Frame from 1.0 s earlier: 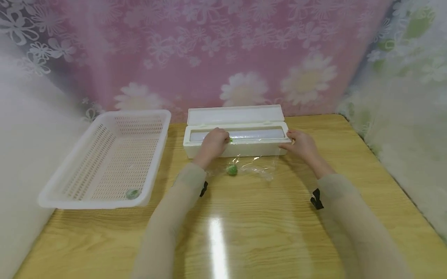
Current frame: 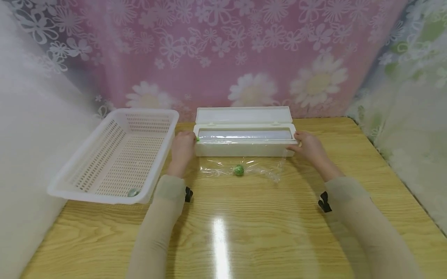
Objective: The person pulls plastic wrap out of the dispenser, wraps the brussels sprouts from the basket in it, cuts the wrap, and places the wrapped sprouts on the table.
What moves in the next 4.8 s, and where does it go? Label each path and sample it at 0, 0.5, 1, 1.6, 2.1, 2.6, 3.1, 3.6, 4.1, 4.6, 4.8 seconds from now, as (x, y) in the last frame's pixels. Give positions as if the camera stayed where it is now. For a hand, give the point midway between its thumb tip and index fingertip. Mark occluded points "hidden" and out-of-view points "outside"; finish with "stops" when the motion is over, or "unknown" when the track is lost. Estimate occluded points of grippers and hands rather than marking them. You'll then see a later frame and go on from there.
sheet of clear plastic wrap: (242, 169) (248, 165) (243, 165) (246, 159) (242, 170) (241, 171) (240, 174) (241, 171) (241, 168) (239, 164) (238, 163)
left hand: (200, 140) (243, 169) (243, 167) (246, 170) (244, 181) (246, 182) (244, 176) (247, 174) (244, 170) (240, 167) (239, 167)
right hand: (294, 141) (263, 160) (244, 171) (245, 170) (245, 179) (245, 182) (243, 178) (246, 173) (246, 171) (245, 166) (244, 164)

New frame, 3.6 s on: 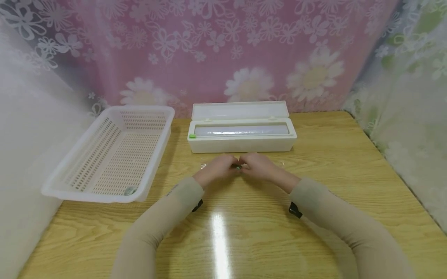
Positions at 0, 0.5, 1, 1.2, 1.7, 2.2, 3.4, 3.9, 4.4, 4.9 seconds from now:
brussels sprout: (238, 167) (238, 164) (237, 160) (235, 159) (236, 152) (235, 135) (239, 138) (241, 138) (242, 140) (247, 145)
sheet of clear plastic wrap: (238, 167) (238, 164) (237, 160) (235, 159) (240, 153) (241, 139) (237, 143) (239, 143) (242, 143) (247, 149)
left hand: (245, 170) (241, 165) (238, 163) (236, 163) (244, 153) (241, 136) (246, 133) (245, 135) (250, 141) (251, 144)
right hand: (244, 168) (244, 167) (243, 161) (242, 160) (243, 154) (250, 133) (247, 144) (253, 141) (252, 142) (254, 136)

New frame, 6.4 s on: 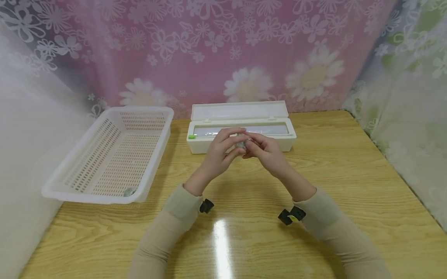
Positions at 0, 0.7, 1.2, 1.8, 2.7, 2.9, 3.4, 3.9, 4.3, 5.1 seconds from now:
left hand: (250, 142) (244, 142) (244, 141) (245, 141) (242, 137) (242, 138) (245, 139) (240, 135) (244, 142) (242, 141)
right hand: (247, 138) (246, 140) (246, 139) (246, 140) (245, 138) (243, 139) (242, 144) (242, 142) (239, 145) (241, 146)

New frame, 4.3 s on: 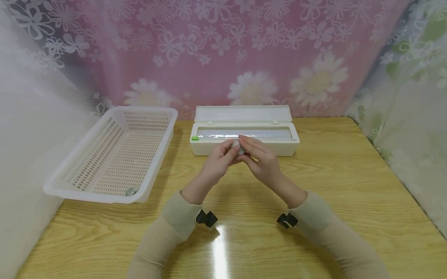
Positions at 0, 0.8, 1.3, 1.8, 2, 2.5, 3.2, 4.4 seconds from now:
left hand: (248, 145) (246, 144) (249, 149) (240, 141) (241, 143) (245, 148) (240, 145) (240, 144)

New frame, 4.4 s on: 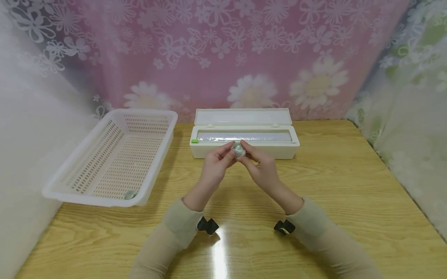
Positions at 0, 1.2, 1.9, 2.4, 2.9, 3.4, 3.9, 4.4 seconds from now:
brussels sprout: (239, 150) (239, 150) (239, 146) (237, 153) (233, 156) (191, 153) (147, 159) (125, 164)
sheet of clear plastic wrap: (239, 150) (239, 150) (239, 146) (237, 153) (233, 156) (191, 153) (147, 159) (125, 164)
left hand: (240, 147) (244, 148) (240, 146) (241, 152) (236, 155) (196, 154) (152, 161) (133, 164)
right hand: (244, 150) (247, 152) (250, 148) (247, 154) (243, 155) (253, 156) (252, 158) (251, 162)

